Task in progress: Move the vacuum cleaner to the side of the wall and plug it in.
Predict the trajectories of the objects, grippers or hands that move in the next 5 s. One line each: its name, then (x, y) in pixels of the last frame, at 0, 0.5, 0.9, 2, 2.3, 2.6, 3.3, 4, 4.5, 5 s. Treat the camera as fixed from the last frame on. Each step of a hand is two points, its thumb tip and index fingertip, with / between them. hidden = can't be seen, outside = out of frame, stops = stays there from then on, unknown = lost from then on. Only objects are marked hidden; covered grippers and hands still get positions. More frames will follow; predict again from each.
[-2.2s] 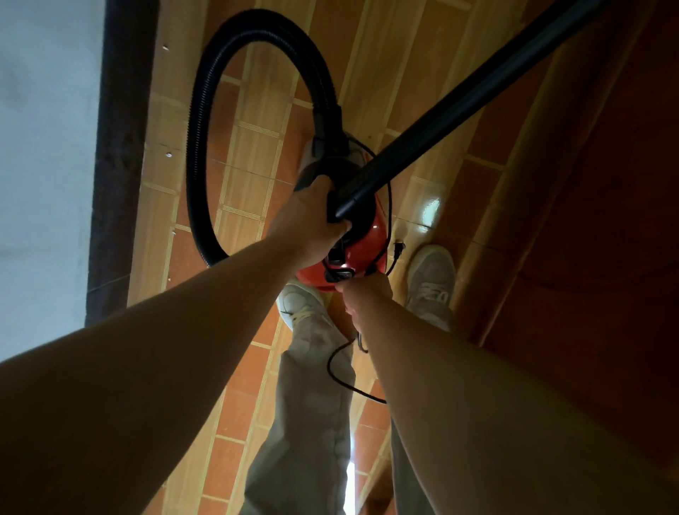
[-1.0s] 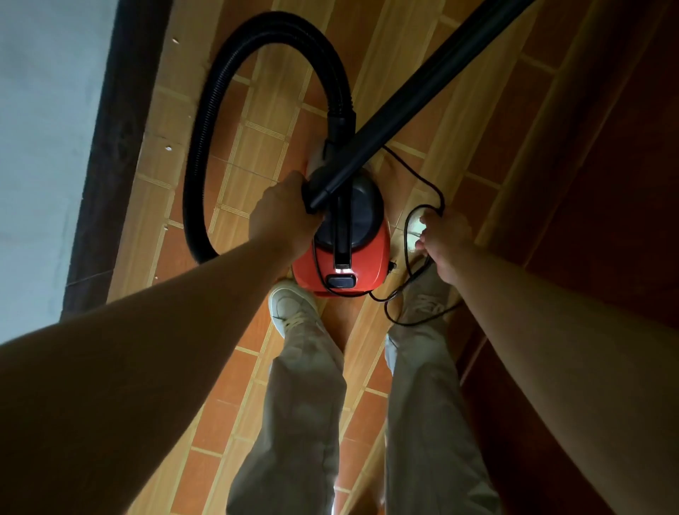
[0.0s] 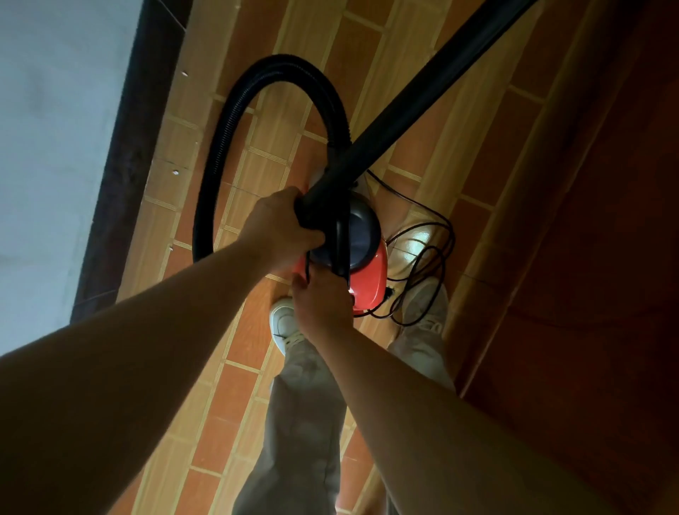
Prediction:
black suction tube with hose: (382, 135) (396, 103) (390, 137) (346, 166) (320, 177) stops
black power cord with plug: (419, 268) (450, 250) (464, 253) (463, 252) (473, 264) (559, 320) hidden hidden hidden hidden
left hand: (317, 237)/(306, 216) (344, 196)/(323, 197) (325, 175)/(319, 175) (303, 190)/(284, 178) (315, 206)/(323, 200) (424, 328)/(499, 359) unknown
right hand: (297, 267)/(306, 269) (500, 208)/(477, 247) (558, 156)/(560, 186) (541, 161)/(546, 191) (606, 150)/(608, 169) outside unknown

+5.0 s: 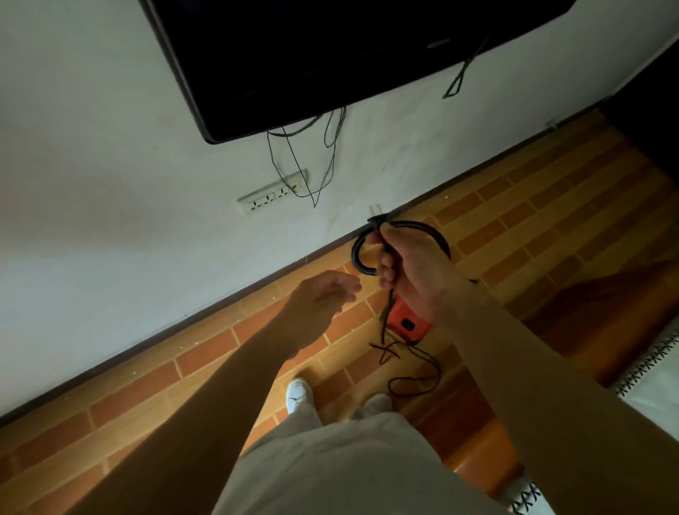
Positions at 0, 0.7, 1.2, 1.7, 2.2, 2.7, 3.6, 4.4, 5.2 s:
black power cord with plug: (387, 313) (301, 312) (278, 292) (281, 284) (279, 285) (277, 285) (340, 374) stops
left hand: (344, 291)/(358, 287) (273, 267)/(272, 259) (261, 236)/(251, 223) (253, 242)/(253, 234) (250, 251)/(254, 246) (248, 256)/(251, 252) (363, 321)/(366, 321) (399, 329)/(402, 327) (408, 304)/(413, 297)
right hand: (384, 230)/(369, 244) (279, 245)/(274, 254) (258, 217)/(254, 225) (257, 214)/(255, 222) (257, 213)/(253, 220) (253, 207)/(249, 216) (427, 354)/(425, 356) (440, 358)/(441, 364) (430, 314)/(430, 315)

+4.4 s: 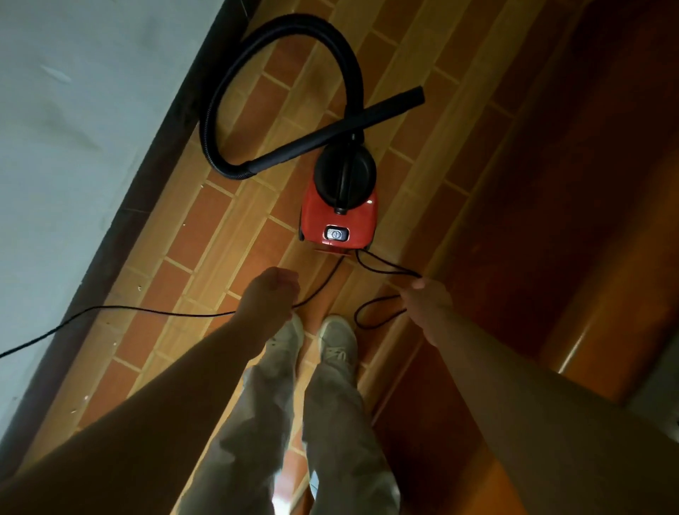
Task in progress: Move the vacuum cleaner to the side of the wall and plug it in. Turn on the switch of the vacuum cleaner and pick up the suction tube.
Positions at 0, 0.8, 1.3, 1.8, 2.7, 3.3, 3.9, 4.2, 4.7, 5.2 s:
black suction tube with hose: (337, 130) (337, 130) (337, 130) (337, 130) (356, 129) (362, 121) (358, 126) (355, 126) (355, 124) (361, 118)
left hand: (291, 292)/(298, 281) (317, 206)/(323, 184) (319, 200)/(327, 179) (319, 223)/(301, 203) (331, 232)/(306, 186) (330, 231)/(305, 185) (331, 230)/(306, 186) (331, 230)/(306, 186) (330, 234)/(305, 185) (311, 193)/(295, 126)
right hand: (398, 287)/(407, 289) (364, 200)/(369, 197) (370, 209)/(374, 210) (374, 168)/(377, 175) (383, 116)/(386, 135) (388, 110)/(384, 119) (385, 117)/(385, 124) (384, 117)/(383, 124) (383, 113)/(378, 122) (384, 88)/(387, 101)

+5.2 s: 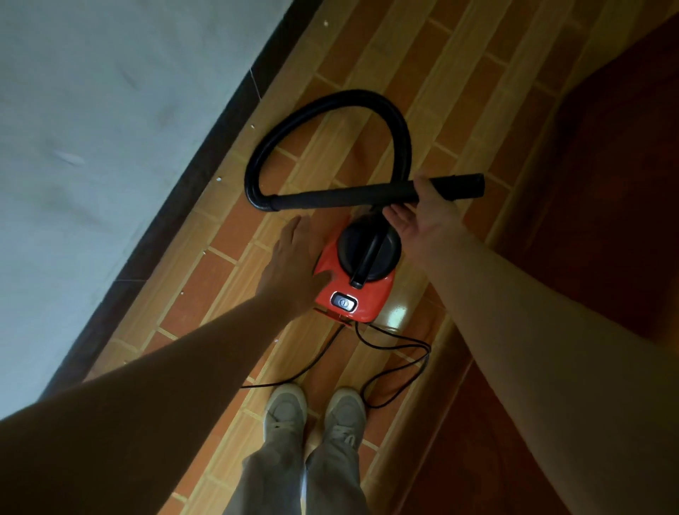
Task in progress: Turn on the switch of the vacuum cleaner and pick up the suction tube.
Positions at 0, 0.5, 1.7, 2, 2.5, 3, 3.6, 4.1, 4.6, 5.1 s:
red and black vacuum cleaner body: (360, 267) (360, 267) (360, 267) (360, 267) (360, 267) (360, 267) (360, 267) hidden hidden outside
black suction tube with hose: (377, 194) outside hidden hidden hidden hidden hidden hidden outside outside
left hand: (331, 276)/(321, 213) (381, 158)/(343, 40) unknown

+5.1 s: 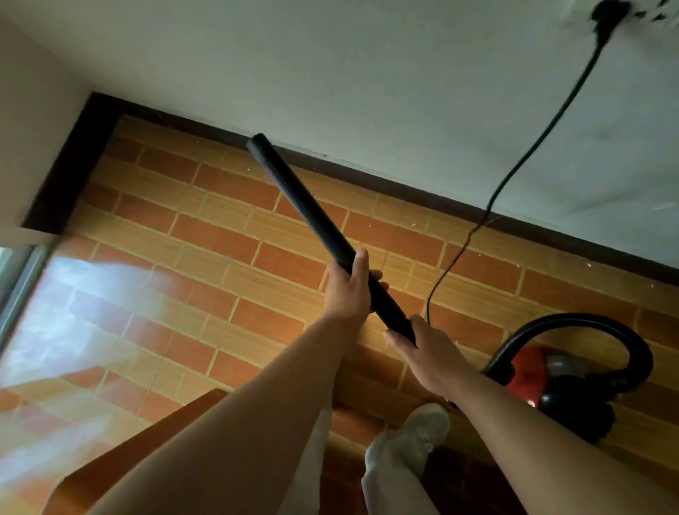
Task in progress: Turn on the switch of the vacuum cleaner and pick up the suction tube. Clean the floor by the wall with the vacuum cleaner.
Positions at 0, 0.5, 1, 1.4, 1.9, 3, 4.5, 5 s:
red and black vacuum cleaner body: (557, 391) (445, 313) (405, 275) hidden hidden hidden hidden hidden
black suction tube with hose: (334, 242) (297, 232) (270, 218) (266, 206) (267, 207) (240, 203) (226, 184) (221, 180)
left hand: (365, 250)/(362, 258) (314, 246)/(318, 256) (282, 229)/(290, 235) (277, 220)/(280, 222) (276, 224)/(273, 217) (249, 220)/(246, 213) (236, 193)/(222, 184) (231, 191)/(217, 179)
right hand: (387, 331)/(399, 336) (328, 286)/(340, 294) (299, 257)/(307, 276) (285, 239)/(294, 261) (282, 236)/(286, 249) (257, 232)/(264, 247) (240, 207)/(253, 221) (234, 200)/(246, 212)

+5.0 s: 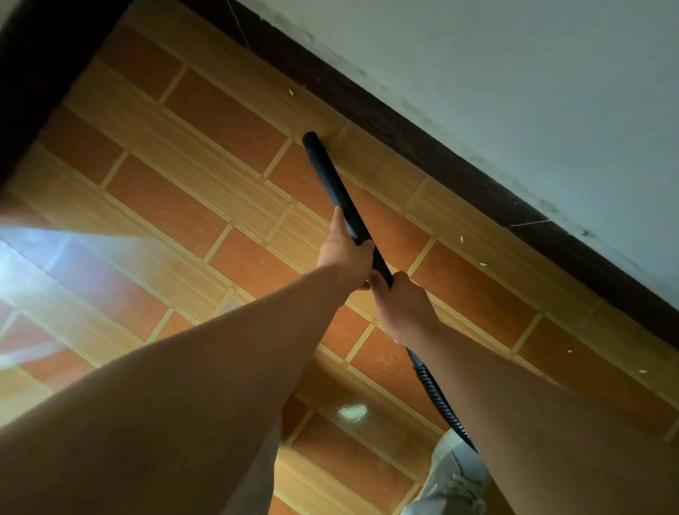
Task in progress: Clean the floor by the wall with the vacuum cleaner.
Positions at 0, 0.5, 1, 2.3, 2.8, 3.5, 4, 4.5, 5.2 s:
black suction tube with hose: (350, 213) (349, 195) (329, 166) (236, 103) (211, 100) (197, 62) (175, 57) (168, 63) (136, 116)
left hand: (367, 246)/(339, 206) (362, 225)/(336, 189) (343, 199)/(319, 162) (258, 136)/(228, 106) (241, 131)/(205, 106) (221, 94)/(193, 65) (203, 93)/(172, 64) (194, 94)/(162, 67) (168, 142)/(132, 123)
right hand: (373, 269)/(383, 293) (372, 250)/(386, 274) (352, 219)/(368, 247) (266, 157)/(284, 175) (242, 146)/(234, 171) (224, 113)/(240, 149) (205, 109)/(213, 147) (199, 113)/(213, 151) (176, 155)/(197, 187)

